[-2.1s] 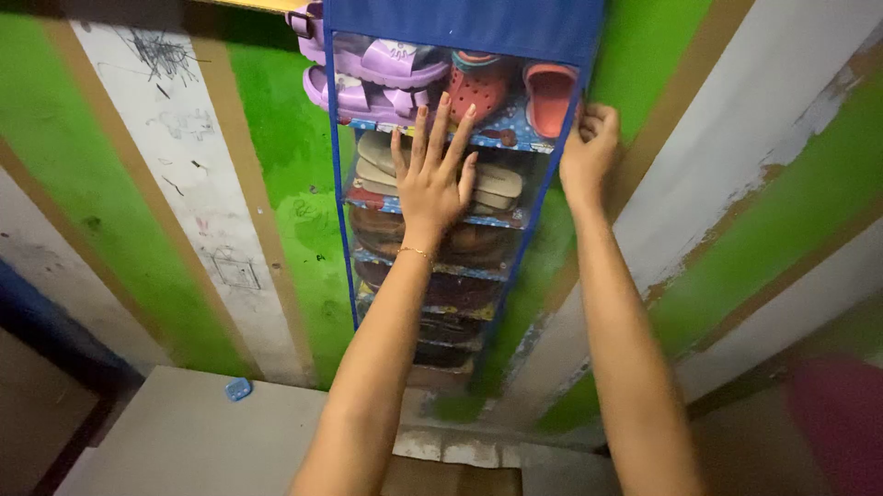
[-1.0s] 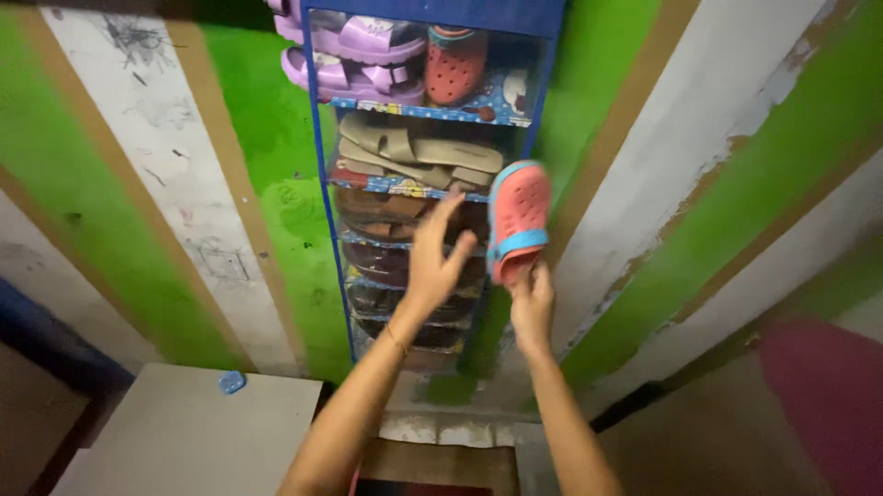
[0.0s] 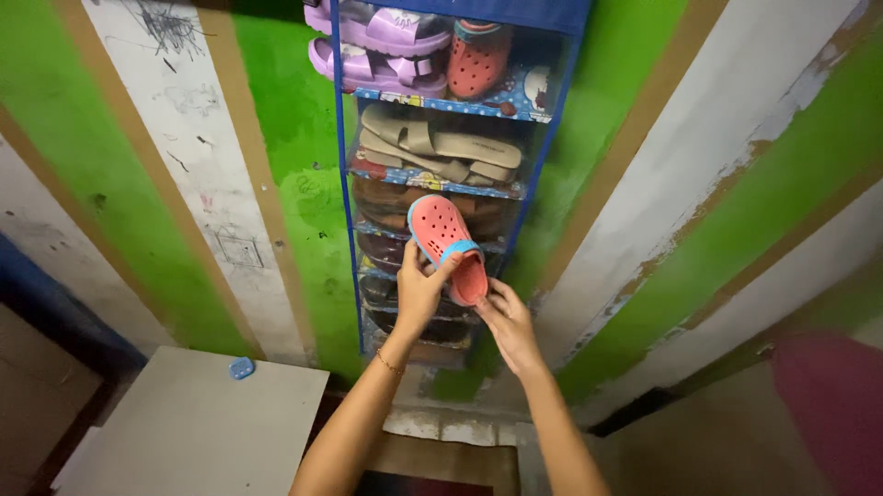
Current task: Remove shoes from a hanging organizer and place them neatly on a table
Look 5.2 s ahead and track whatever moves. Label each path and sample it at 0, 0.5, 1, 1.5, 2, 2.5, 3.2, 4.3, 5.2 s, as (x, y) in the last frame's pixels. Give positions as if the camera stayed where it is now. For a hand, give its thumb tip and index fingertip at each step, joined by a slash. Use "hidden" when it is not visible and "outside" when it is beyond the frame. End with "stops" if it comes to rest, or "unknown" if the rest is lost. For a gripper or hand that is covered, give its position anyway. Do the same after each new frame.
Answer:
coral clog with blue strap: (447, 248) (424, 256) (429, 266) (428, 270) (448, 279) (465, 310) (404, 352) (279, 392) (293, 385)
left hand: (459, 255)/(428, 233) (424, 252)/(404, 238) (431, 261)/(412, 245) (429, 263)/(411, 246) (444, 273)/(438, 251) (459, 292)/(472, 278) (389, 325)/(402, 329) (276, 400)/(272, 403) (294, 403)/(287, 397)
right hand: (479, 297)/(485, 280) (493, 300)/(499, 282) (534, 258)/(542, 253) (520, 217)/(530, 207) (547, 237)/(552, 231) (490, 250)/(485, 253) (419, 302)/(418, 298) (297, 416)/(299, 415) (309, 401)/(311, 400)

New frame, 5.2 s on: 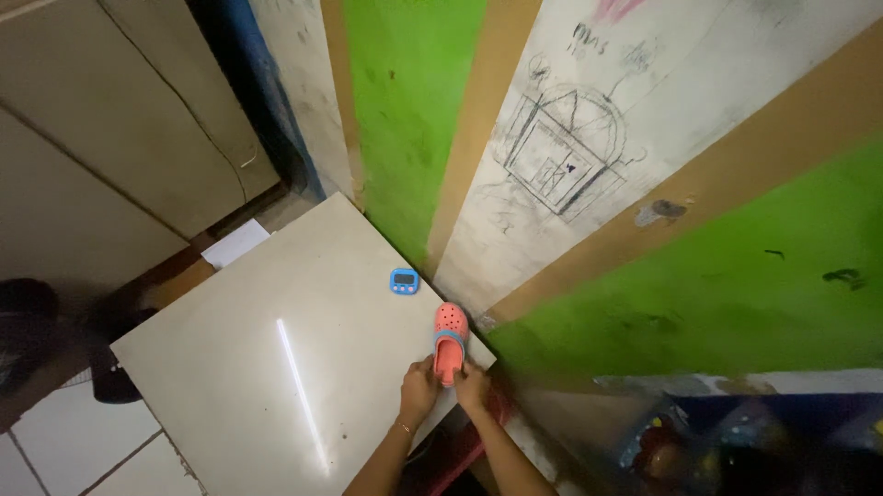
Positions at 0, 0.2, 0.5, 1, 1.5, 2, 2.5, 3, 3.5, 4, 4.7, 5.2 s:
coral clog with blue strap: (450, 340) (450, 342) (452, 343) (452, 359) stops
left hand: (441, 370)/(436, 351) (441, 373)/(438, 353) (440, 383)/(436, 354) (477, 420)/(462, 377) outside/(668, 495) unknown
right hand: (455, 369)/(457, 367) (454, 368)/(459, 363) (455, 374)/(460, 373) (483, 414)/(493, 384) outside unknown

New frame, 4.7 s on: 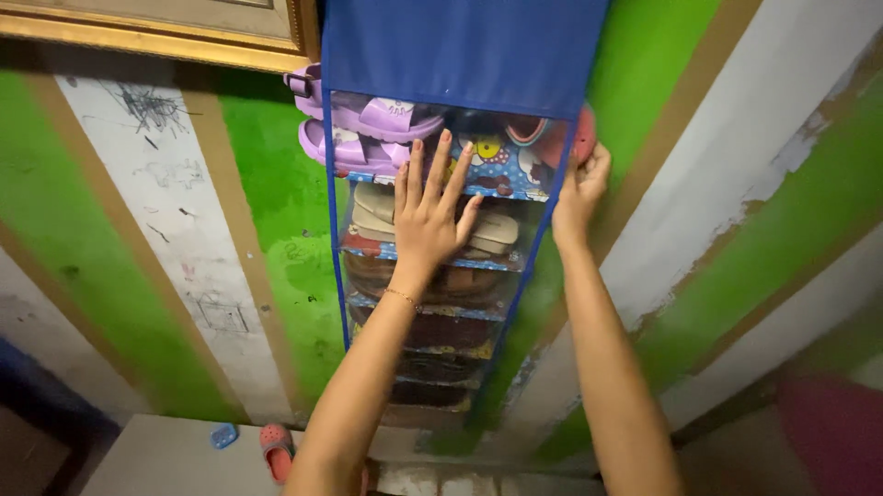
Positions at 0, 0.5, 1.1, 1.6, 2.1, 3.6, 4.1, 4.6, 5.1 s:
coral clog with blue strap: (555, 138) (574, 159) (640, 215) (497, 365) (458, 378) (347, 442) (284, 457) (275, 457) (243, 454)
left hand: (482, 194)/(472, 148) (485, 198)/(474, 152) (479, 203)/(473, 161) (459, 363)/(484, 344) (429, 423)/(434, 370) (316, 430)/(353, 458) (264, 456)/(318, 484) (259, 465)/(302, 482) (211, 469)/(241, 457)
right hand: (573, 149)/(584, 139) (603, 189)/(624, 187) (689, 249)/(709, 238) (559, 317)/(529, 308) (434, 377)/(476, 334) (367, 379)/(372, 382) (291, 382)/(317, 397) (280, 385)/(306, 396) (284, 426)/(292, 446)

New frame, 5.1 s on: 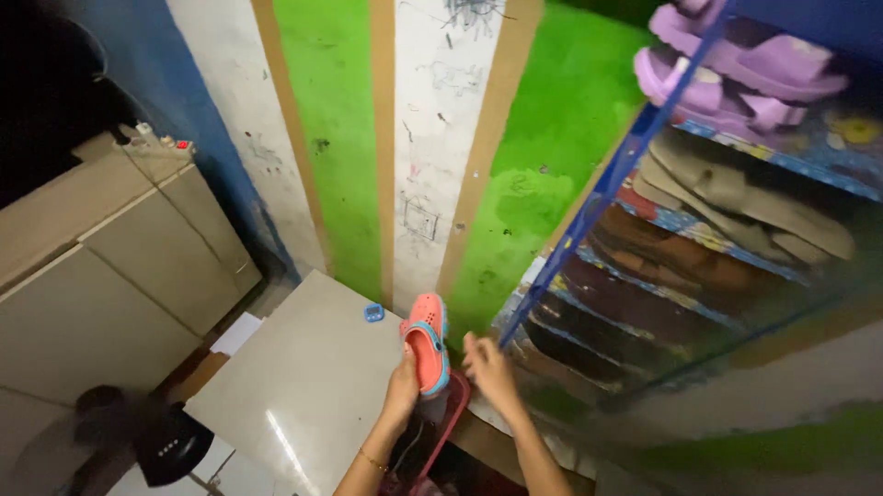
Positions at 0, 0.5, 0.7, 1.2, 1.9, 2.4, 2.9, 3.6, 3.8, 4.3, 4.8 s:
coral clog with blue strap: (426, 344) (403, 344) (388, 353) (378, 360) (383, 359) (386, 347) stops
purple buckle sandal: (748, 52) (748, 52) (748, 52) (748, 52) (748, 52) (748, 52) (748, 52) (748, 52) (748, 52) (793, 56) (808, 75)
left hand: (407, 348)/(422, 346) (411, 361)/(392, 354) (387, 370)/(383, 370) (374, 371)/(372, 379) (389, 375)/(374, 371) (390, 355)/(370, 346) (405, 340)/(399, 338) (628, 275)/(586, 211) (723, 179)/(661, 107) (827, 51)/(721, 9) (807, 74)/(757, 32)
right hand: (469, 338)/(467, 356) (417, 368)/(418, 382) (404, 372)/(405, 372) (408, 373)/(409, 365) (408, 379)/(409, 365) (400, 352)/(399, 340) (439, 339)/(437, 341) (794, 318)/(794, 317) outside outside outside

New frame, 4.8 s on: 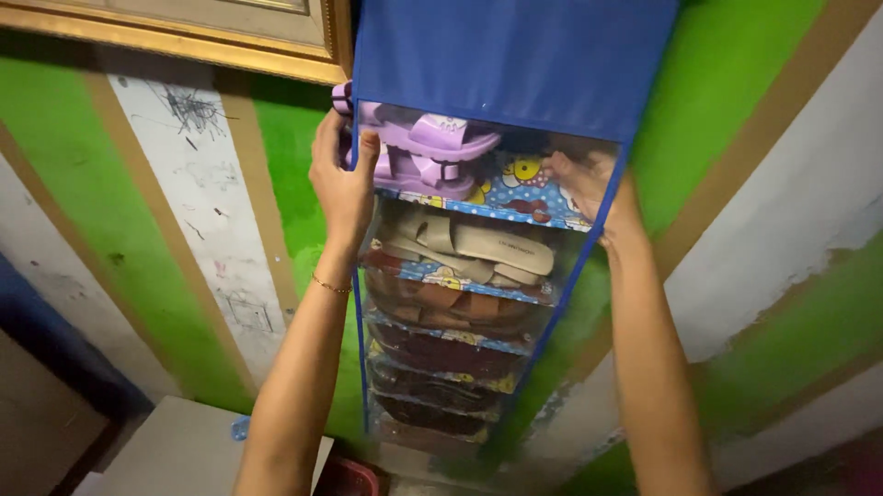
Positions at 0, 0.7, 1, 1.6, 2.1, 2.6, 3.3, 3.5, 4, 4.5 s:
purple buckle sandal: (418, 130) (437, 139) (457, 145) (468, 144) (498, 152) (558, 174) (710, 257) (677, 306) (460, 388) (413, 463)
left hand: (374, 132)/(345, 107) (349, 134)/(362, 110) (341, 131)/(367, 106) (372, 147)/(334, 127) (415, 163)/(369, 126) (483, 188)/(466, 136) (459, 258)/(460, 218) (448, 289)/(446, 249) (402, 407)/(415, 430) outside/(400, 467)
right hand: (552, 161)/(553, 146) (546, 173)/(546, 135) (541, 180)/(543, 143) (556, 153)/(545, 131) (558, 160)/(568, 153) (645, 167)/(658, 160) (767, 328)/(786, 322) (746, 366)/(772, 359) (510, 344)/(511, 343) (434, 387)/(432, 379)

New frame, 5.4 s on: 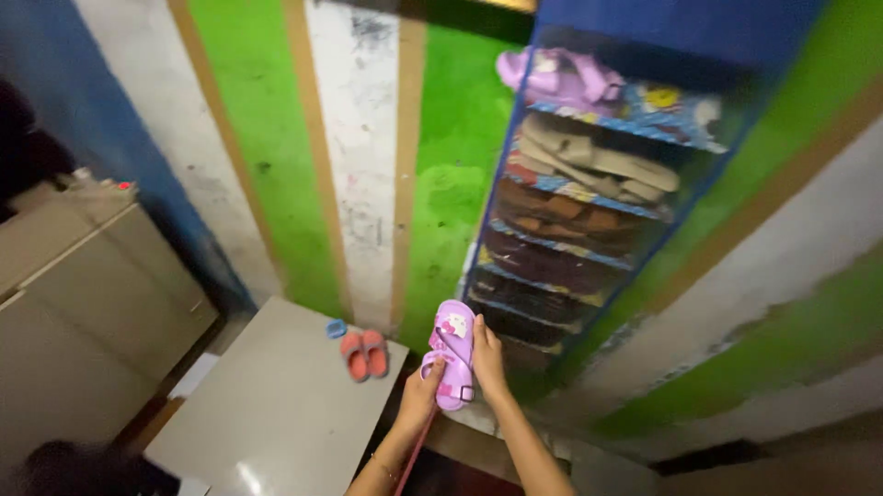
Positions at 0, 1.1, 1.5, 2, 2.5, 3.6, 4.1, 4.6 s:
purple buckle sandal: (451, 354) (342, 387) (325, 393) (319, 391) (323, 387) hidden hidden hidden
purple buckle sandal: (560, 79) (560, 79) (560, 79) (560, 79) (560, 79) (560, 79) (550, 74) (531, 72)
left hand: (442, 360)/(449, 373) (340, 405)/(339, 410) (325, 405)/(325, 415) (322, 406)/(311, 406) (349, 395)/(336, 397) (545, 97)/(534, 106) (513, 65)/(501, 87) (487, 70)/(485, 92)
right hand: (478, 319)/(464, 326) (355, 400)/(359, 396) (344, 404)/(343, 405) (334, 405)/(334, 396) (354, 395)/(349, 389) (606, 170)/(609, 145) (571, 147)/(575, 117) (571, 150)/(570, 122)

